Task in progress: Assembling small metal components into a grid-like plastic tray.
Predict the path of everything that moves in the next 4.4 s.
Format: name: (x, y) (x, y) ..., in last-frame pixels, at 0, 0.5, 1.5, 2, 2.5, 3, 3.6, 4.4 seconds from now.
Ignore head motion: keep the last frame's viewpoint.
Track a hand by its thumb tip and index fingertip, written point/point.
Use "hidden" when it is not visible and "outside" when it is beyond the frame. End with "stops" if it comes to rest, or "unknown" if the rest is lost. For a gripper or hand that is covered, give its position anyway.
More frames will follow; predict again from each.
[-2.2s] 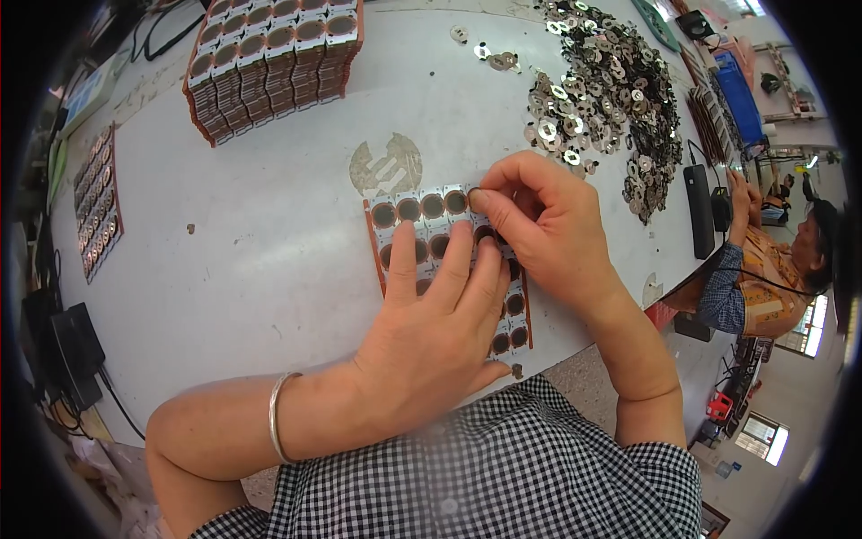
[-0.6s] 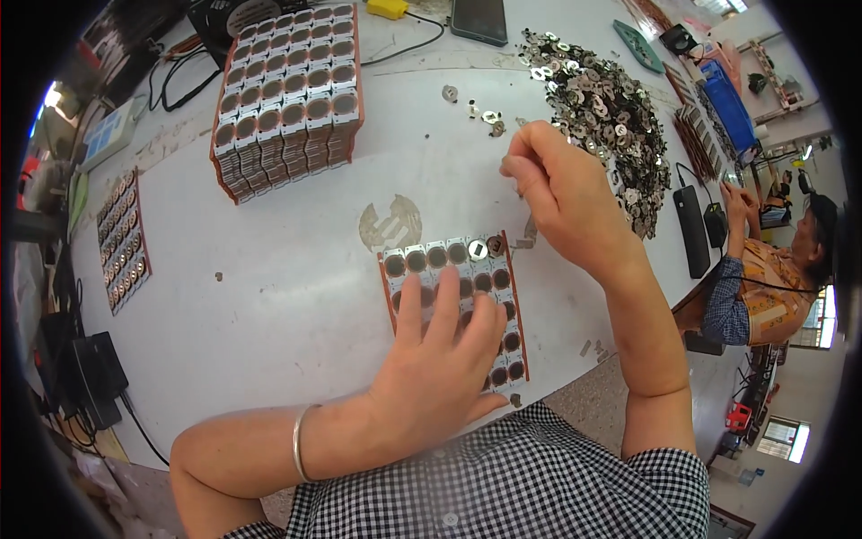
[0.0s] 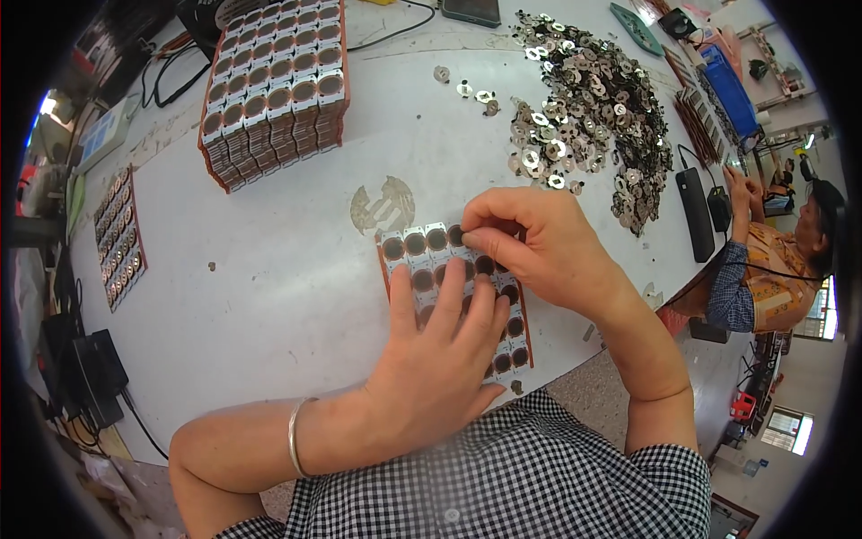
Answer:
small metal disc: (465, 234) (442, 244) (456, 232) (456, 234) (457, 231) (464, 237) stops
small metal disc: (485, 97) (485, 97) (485, 97) (485, 97) (485, 97) (485, 97) (489, 114) (447, 234)
right hand: (472, 231)/(469, 225) (458, 242)/(462, 230) (465, 228)/(473, 222) (464, 231)/(471, 222) (464, 242)/(468, 219) (501, 104)/(504, 85) (495, 113)/(497, 110) (455, 229)/(453, 222)

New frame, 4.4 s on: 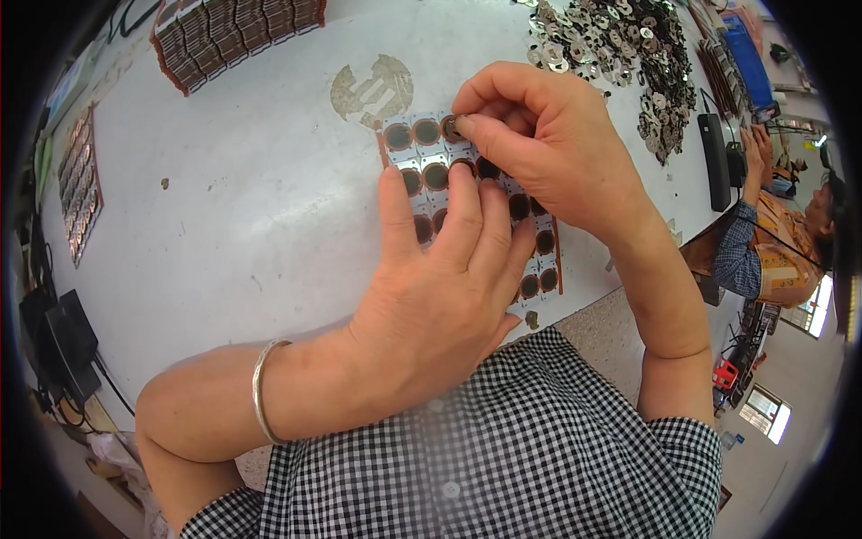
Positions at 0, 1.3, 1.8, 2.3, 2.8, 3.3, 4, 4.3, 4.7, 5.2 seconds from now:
small metal disc: hidden outside (473, 122) (434, 129) (433, 132) (431, 137) (433, 135) (430, 138) (441, 138) (441, 138)
small metal disc: outside outside outside outside outside outside outside outside outside (459, 85)
left hand: (490, 321)/(515, 231) (495, 323)/(515, 237) (496, 324)/(515, 237) (501, 301)/(505, 234) (499, 323)/(518, 234) stops
right hand: (466, 122)/(463, 115) outside (498, 112)/(460, 86) (447, 122)/(445, 116) (446, 147)/(446, 119) (446, 149)/(440, 118) (442, 152)/(443, 121) (443, 143)/(442, 110) outside (467, 92)/(452, 76)

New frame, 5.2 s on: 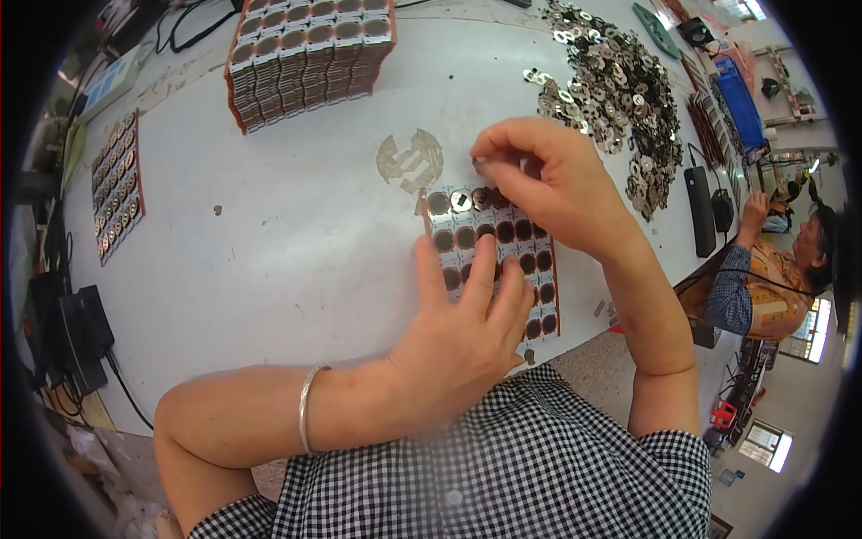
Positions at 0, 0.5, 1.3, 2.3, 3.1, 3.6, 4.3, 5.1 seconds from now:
grid tray with orange edges: (490, 265) (492, 267) (495, 270) (493, 276) (466, 283) (445, 317) (462, 322) (462, 322)
small metal disc: (480, 163) (468, 136) (434, 210) (453, 210) (439, 258) stops
handful of metal discs: hidden hidden hidden hidden (563, 70) (550, 62) (444, 156) (517, 130)
right hand: (484, 166)/(473, 151) (486, 126)/(482, 111) (450, 202)/(447, 192) (442, 224)/(449, 205) (491, 80)/(509, 50) (524, 52)/(532, 61) (532, 163)/(525, 120) (548, 192)/(554, 155)

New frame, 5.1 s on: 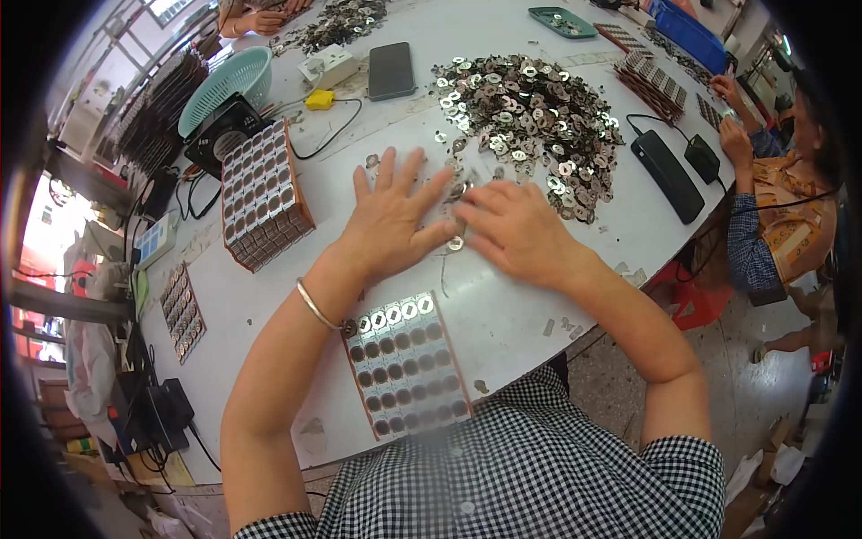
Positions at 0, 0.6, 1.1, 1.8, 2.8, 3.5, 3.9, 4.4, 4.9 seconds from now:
small metal disc: hidden hidden hidden (467, 256) (445, 288) (404, 257) (400, 260) (403, 265) hidden
handful of metal discs: (438, 202) (421, 192) (407, 196) stops
left hand: (450, 226)/(435, 168) (438, 249)/(424, 190) (410, 333)/(399, 269) (411, 377)/(399, 323) (427, 298)/(433, 280) (396, 271)/(399, 260) (390, 267)/(392, 258) (385, 272)/(387, 268) (371, 258)/(369, 252)
right hand: (476, 243)/(467, 211) (488, 249)/(481, 227) (449, 208)/(447, 195) (487, 267)/(473, 260) (457, 286)/(454, 276) (407, 260)/(402, 253) (407, 264)/(402, 261) (410, 263)/(403, 260) (456, 266)/(450, 257)

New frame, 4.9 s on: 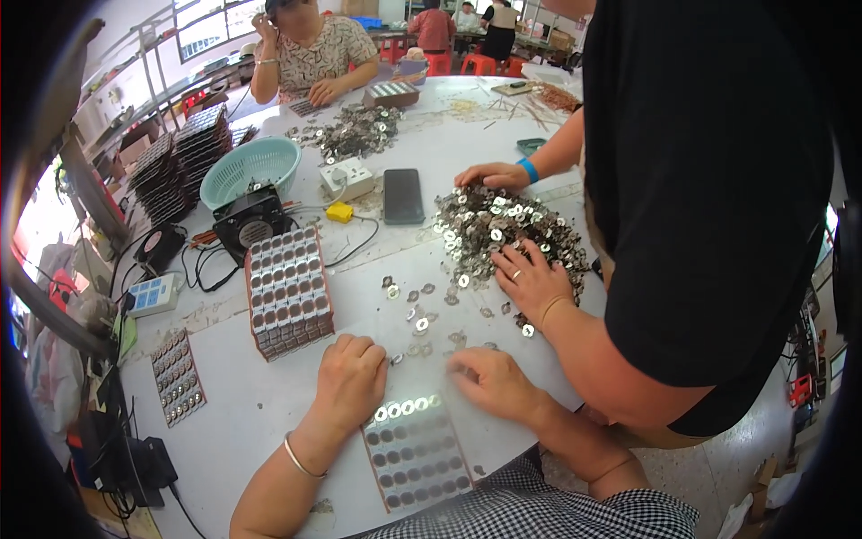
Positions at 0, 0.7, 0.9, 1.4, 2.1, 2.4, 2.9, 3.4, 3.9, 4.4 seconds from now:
left hand: (380, 364)/(380, 359) (388, 366)/(385, 361) (389, 367)/(386, 362) (390, 366)/(388, 361) (389, 367)/(386, 364) (387, 367)/(386, 361) (384, 364)/(385, 359) (386, 365)/(385, 359) (386, 364)/(385, 359) (411, 343)/(408, 338)
right hand: (455, 375)/(450, 367) (449, 372)/(444, 364) (448, 373)/(445, 365) (450, 373)/(446, 366) (454, 376)/(445, 365) (454, 376)/(444, 365) (455, 377)/(445, 364) (451, 374)/(447, 367) (449, 373)/(445, 364) (461, 359)/(458, 351)

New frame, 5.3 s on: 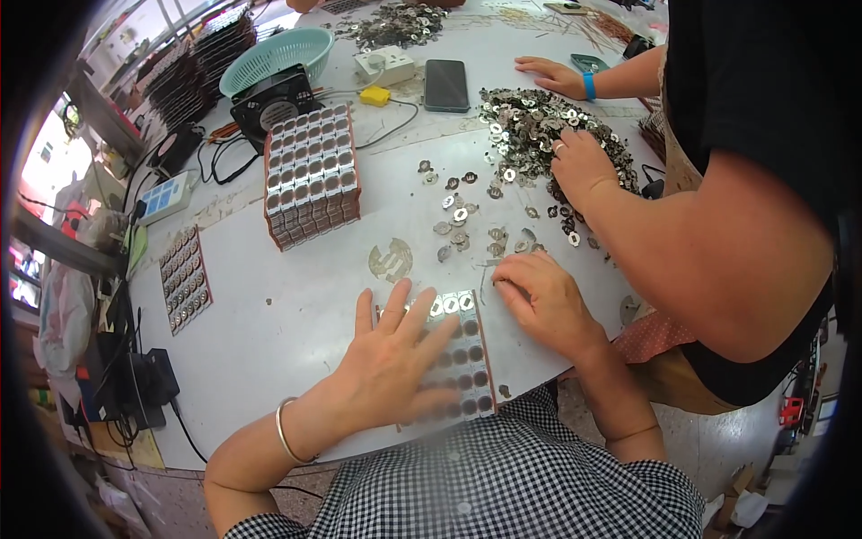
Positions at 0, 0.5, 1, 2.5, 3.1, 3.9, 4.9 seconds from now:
small metal disc: hidden hidden hidden (484, 281) (482, 302) (466, 312) (464, 312)
left hand: (450, 393)/(450, 320) (452, 353)/(444, 289) (484, 279)/(475, 227) (462, 401)/(454, 331) (470, 414)/(470, 344) (460, 380)/(422, 289) (462, 380)/(419, 292)
right hand: (507, 280)/(503, 271) (512, 289)/(509, 278) (523, 268)/(521, 260) (496, 291)/(487, 277) (488, 303)/(483, 290) (475, 314)/(468, 305) (481, 308)/(479, 286)

